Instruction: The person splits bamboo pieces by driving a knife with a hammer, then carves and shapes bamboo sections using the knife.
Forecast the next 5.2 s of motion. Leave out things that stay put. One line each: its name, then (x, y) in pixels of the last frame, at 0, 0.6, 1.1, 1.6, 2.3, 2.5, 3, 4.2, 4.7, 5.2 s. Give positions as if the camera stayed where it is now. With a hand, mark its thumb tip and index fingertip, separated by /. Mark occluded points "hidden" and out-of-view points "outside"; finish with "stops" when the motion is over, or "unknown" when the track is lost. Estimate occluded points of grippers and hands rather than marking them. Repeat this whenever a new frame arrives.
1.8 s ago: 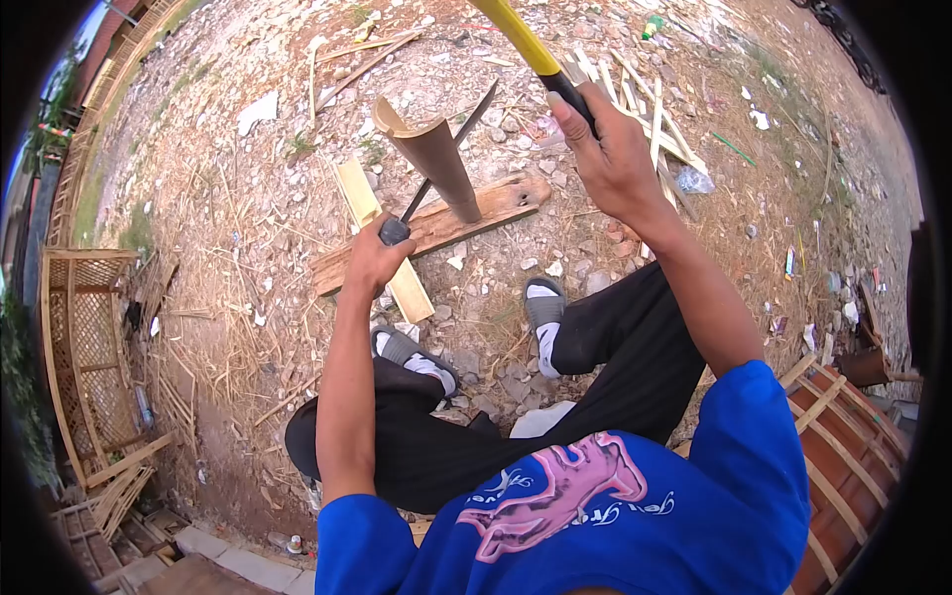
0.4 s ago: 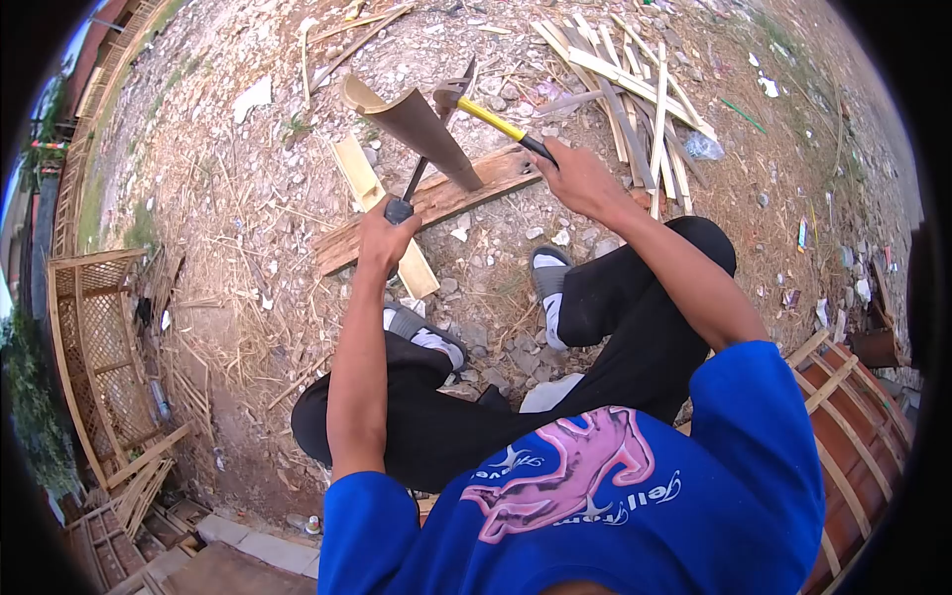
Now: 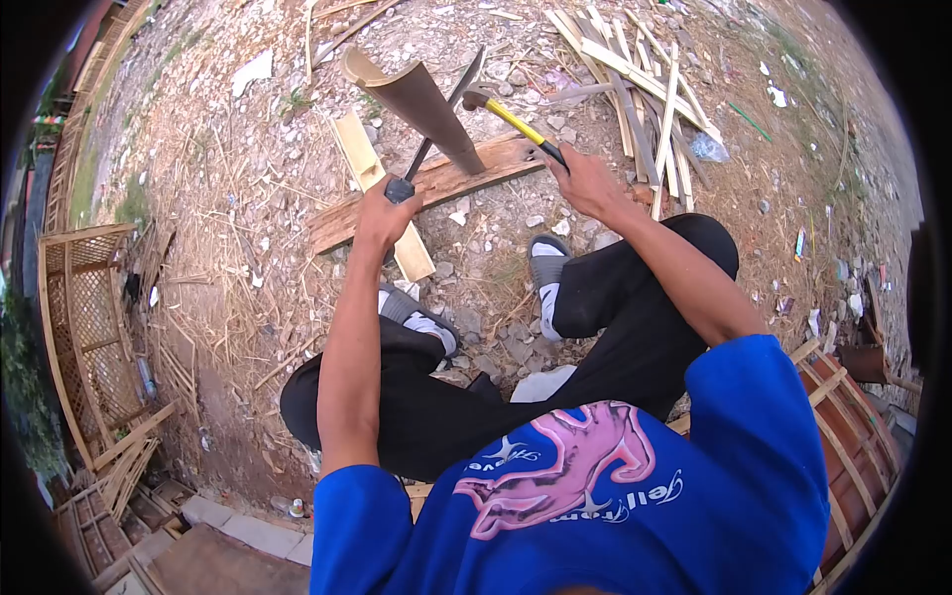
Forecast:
yellow-handled claw hammer: (515, 120) (511, 14) (506, 71) (525, 66) (512, 27) (510, 116) (481, 85) (522, 120) (492, 72) (507, 103)
brown bamboo section: (422, 109) (425, 108) (425, 112) (425, 111) (425, 109) (421, 107) (419, 114) (400, 105) (417, 103) (412, 107)
right hand: (549, 159)/(560, 156) (529, 64)/(545, 76) (534, 123)/(546, 128) (534, 115)/(542, 114) (516, 67)/(532, 79) (542, 151)/(555, 149) (519, 119)/(536, 124) (549, 152)/(562, 155) (522, 115)/(538, 121) (536, 142)/(548, 145)

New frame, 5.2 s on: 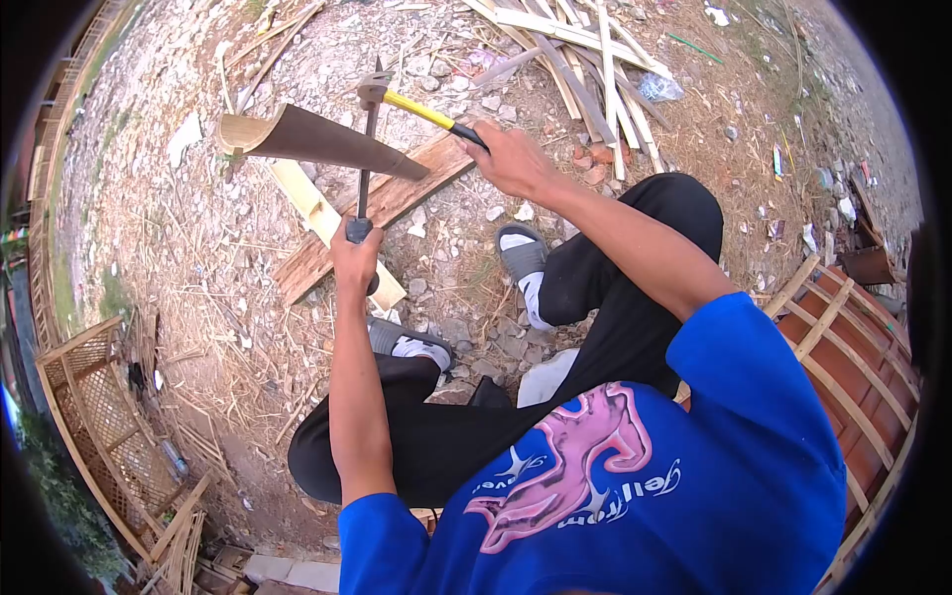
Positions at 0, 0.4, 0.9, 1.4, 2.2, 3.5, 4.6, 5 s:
yellow-handled claw hammer: (421, 110) (395, 102) (419, 104) (398, 109) (540, 177) stops
machete with black wrapped handle: (367, 153) (368, 148) (389, 172) (375, 172) (400, 186) (408, 186) (437, 198) (429, 184)
brown bamboo section: (327, 143) (331, 144) (343, 184) (349, 139) (370, 115) (331, 175) (330, 175) (311, 186)
left hand: (371, 235)/(364, 235) (376, 231)/(367, 229) (394, 248)/(380, 244) (391, 235)/(381, 235) (443, 212)/(415, 210) (300, 144)/(282, 155) (310, 148)/(293, 131) (268, 161)/(258, 159)
right hand: (463, 144)/(478, 141) (441, 135)/(461, 132) (458, 139)/(473, 139) (438, 150)/(452, 145) (408, 195)/(425, 183) (435, 224)/(430, 194) (455, 231)/(464, 229) (473, 235)/(481, 216)

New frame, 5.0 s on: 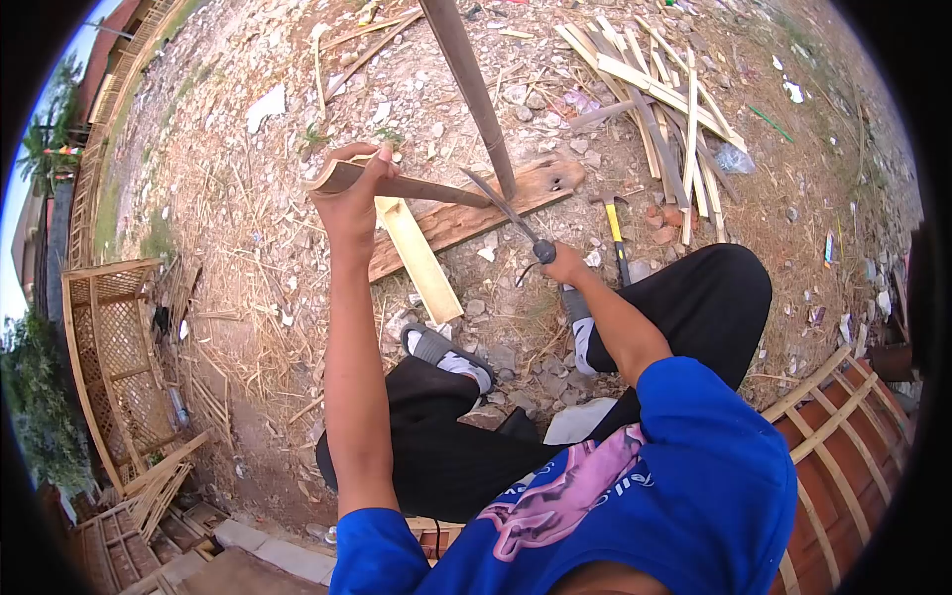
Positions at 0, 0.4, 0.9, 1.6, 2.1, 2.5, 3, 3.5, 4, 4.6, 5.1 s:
machete with black wrapped handle: (509, 211) (511, 221) (501, 229) (492, 241) stops
brown bamboo section: (406, 187) (211, 316) (336, 246) (511, 124) (536, 113) stops
wide pale bamboo half: (415, 253) (415, 253) (415, 253) (415, 253) (358, 242) (331, 269) (368, 341) (280, 438) (306, 366) (407, 275) (454, 229)
left hand: (387, 153)/(376, 148) (103, 395)/(90, 394) (358, 290)/(323, 317) (453, 318)/(425, 277) (464, 299)/(409, 298) (425, 264)/(431, 260) (551, 336)/(479, 299) (322, 272)/(318, 240) (309, 250)/(305, 261) (287, 267)/(333, 279) (281, 242)/(294, 261)
right hand: (541, 269)/(551, 253) (549, 285)/(561, 258) (528, 293)/(549, 273) (489, 154)/(517, 118) (539, 301)/(547, 270) (472, 249)/(481, 254) (427, 265)/(420, 218) (453, 346)/(445, 320) (449, 294)/(445, 279) (459, 252)/(459, 247) (488, 220)/(487, 213)

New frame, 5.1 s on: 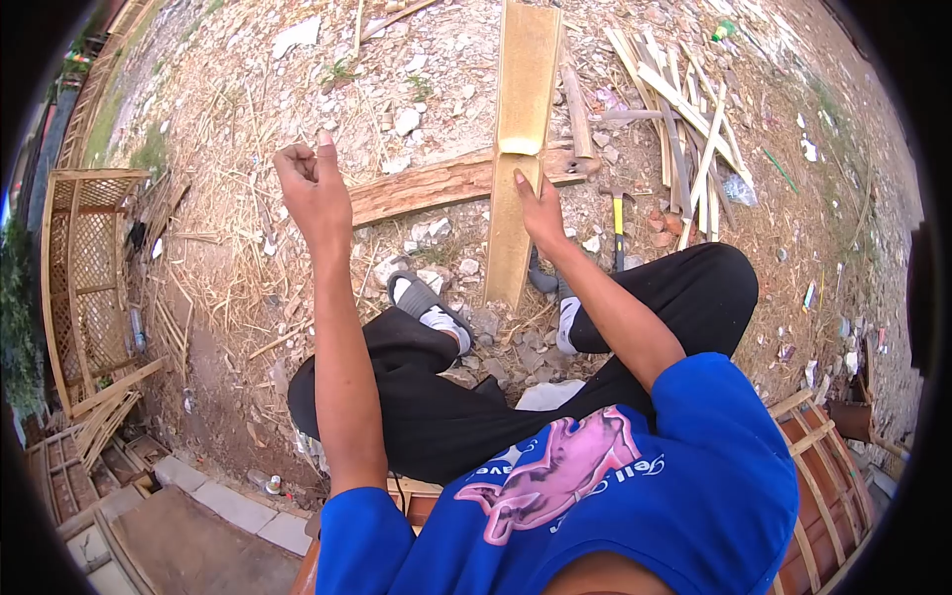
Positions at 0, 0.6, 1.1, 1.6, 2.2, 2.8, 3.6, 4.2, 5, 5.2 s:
machete with black wrapped handle: (540, 277) (540, 277) (540, 277) (540, 277) (518, 201) (542, 177) (604, 137) (618, 118) (564, 74) (566, 69)
wide pale bamboo half: (519, 155) (477, 167) (524, 166) (464, 157) (382, 163) (465, 78) (493, 110) (523, 101) (536, 110) (540, 109)
left hand: (328, 131)/(330, 158) (442, 164)/(436, 164) (291, 151)/(290, 154) (304, 129)/(293, 108) (398, 126)/(345, 119) (502, 54)/(464, 36) (530, 106)/(501, 83) (559, 104)/(535, 78) (563, 119)/(536, 93) (563, 121)/(539, 94)
right hand: (518, 175)/(515, 171) (481, 195)/(477, 190) (522, 173)/(517, 172) (488, 210)/(492, 194) (523, 257)/(544, 232) (550, 227)/(563, 229) (609, 203)/(615, 200) (624, 222)/(627, 202) (583, 241)/(597, 201) (581, 243)/(594, 202)

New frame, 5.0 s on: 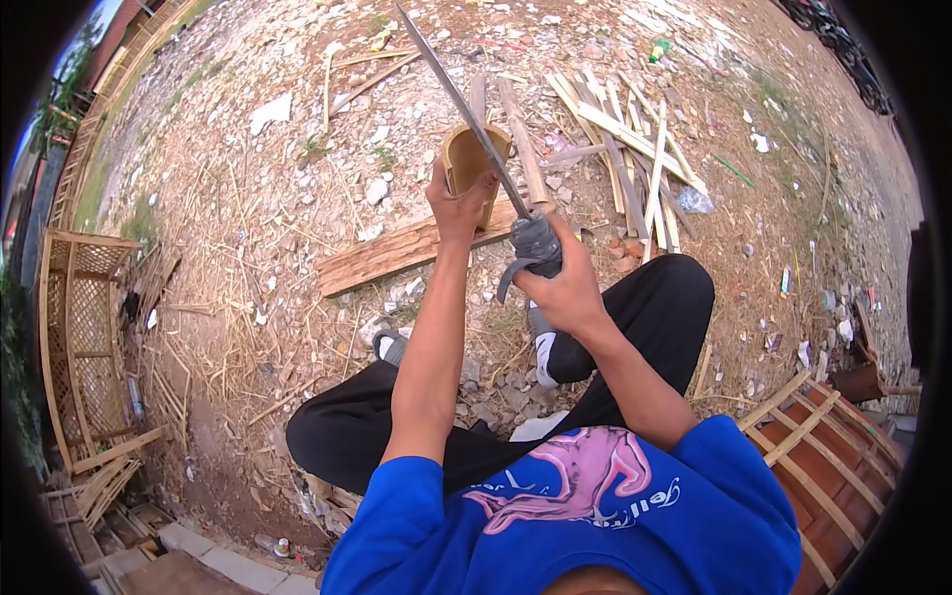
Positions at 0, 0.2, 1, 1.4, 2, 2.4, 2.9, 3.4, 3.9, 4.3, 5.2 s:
machete with black wrapped handle: (479, 134) (480, 129) (484, 132) (483, 132) (523, 120) (489, 128) (489, 126) (490, 126) (481, 126) (487, 118) (478, 132)
wide pale bamboo half: (476, 167) (479, 165) (483, 166) (485, 167) (478, 166) (486, 175) (489, 176) (489, 177) (480, 178) (472, 143) (491, 185)
left hand: (495, 171)/(471, 152) (496, 172)/(474, 152) (499, 173)/(481, 159) (497, 175)/(479, 158) (496, 173)/(473, 158) (501, 183)/(479, 164) (502, 183)/(482, 164) (506, 183)/(486, 165) (512, 191)/(479, 175) (513, 161)/(480, 138) (507, 213)/(485, 194)
right hand: (514, 269)/(523, 233) (513, 270)/(521, 235) (505, 270)/(520, 233) (500, 269)/(516, 237) (526, 280)/(542, 242) (509, 275)/(522, 241) (507, 266)/(524, 232) (507, 264)/(522, 230) (495, 266)/(508, 232) (496, 251)/(512, 208) (502, 251)/(513, 226)

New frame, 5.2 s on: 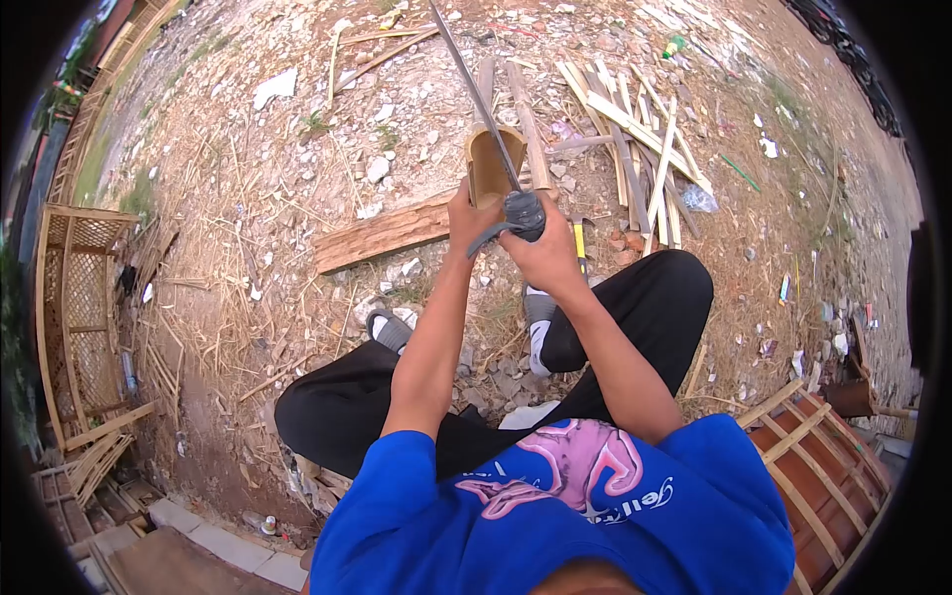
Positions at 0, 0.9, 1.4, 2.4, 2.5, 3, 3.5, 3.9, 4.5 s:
machete with black wrapped handle: (483, 113) (525, 135) (512, 140) (439, 166) (428, 170) (421, 166) (437, 166) (461, 153) (457, 157)
wide pale bamboo half: (494, 168) (482, 220) (478, 234) (451, 242) (447, 245) (449, 247) (448, 233) (464, 228) (462, 234)
black smartphone: hidden hidden (466, 491) (426, 521) (396, 525) (278, 524) (333, 512) (341, 507) (326, 517)
left hand: (508, 198)/(487, 177) (390, 496)/(385, 494) (482, 482)/(462, 499) (413, 522)/(428, 508) (384, 533)/(394, 507) (278, 528)/(273, 508) (360, 536)/(302, 518) (365, 528)/(308, 518) (352, 533)/(307, 534)
right hand: (501, 235)/(514, 211) (531, 226)/(529, 209) (526, 236)/(529, 229) (487, 256)/(484, 241) (479, 260)/(475, 245) (480, 265)/(478, 250) (481, 273)/(485, 254) (497, 265)/(498, 245) (494, 269)/(497, 249)

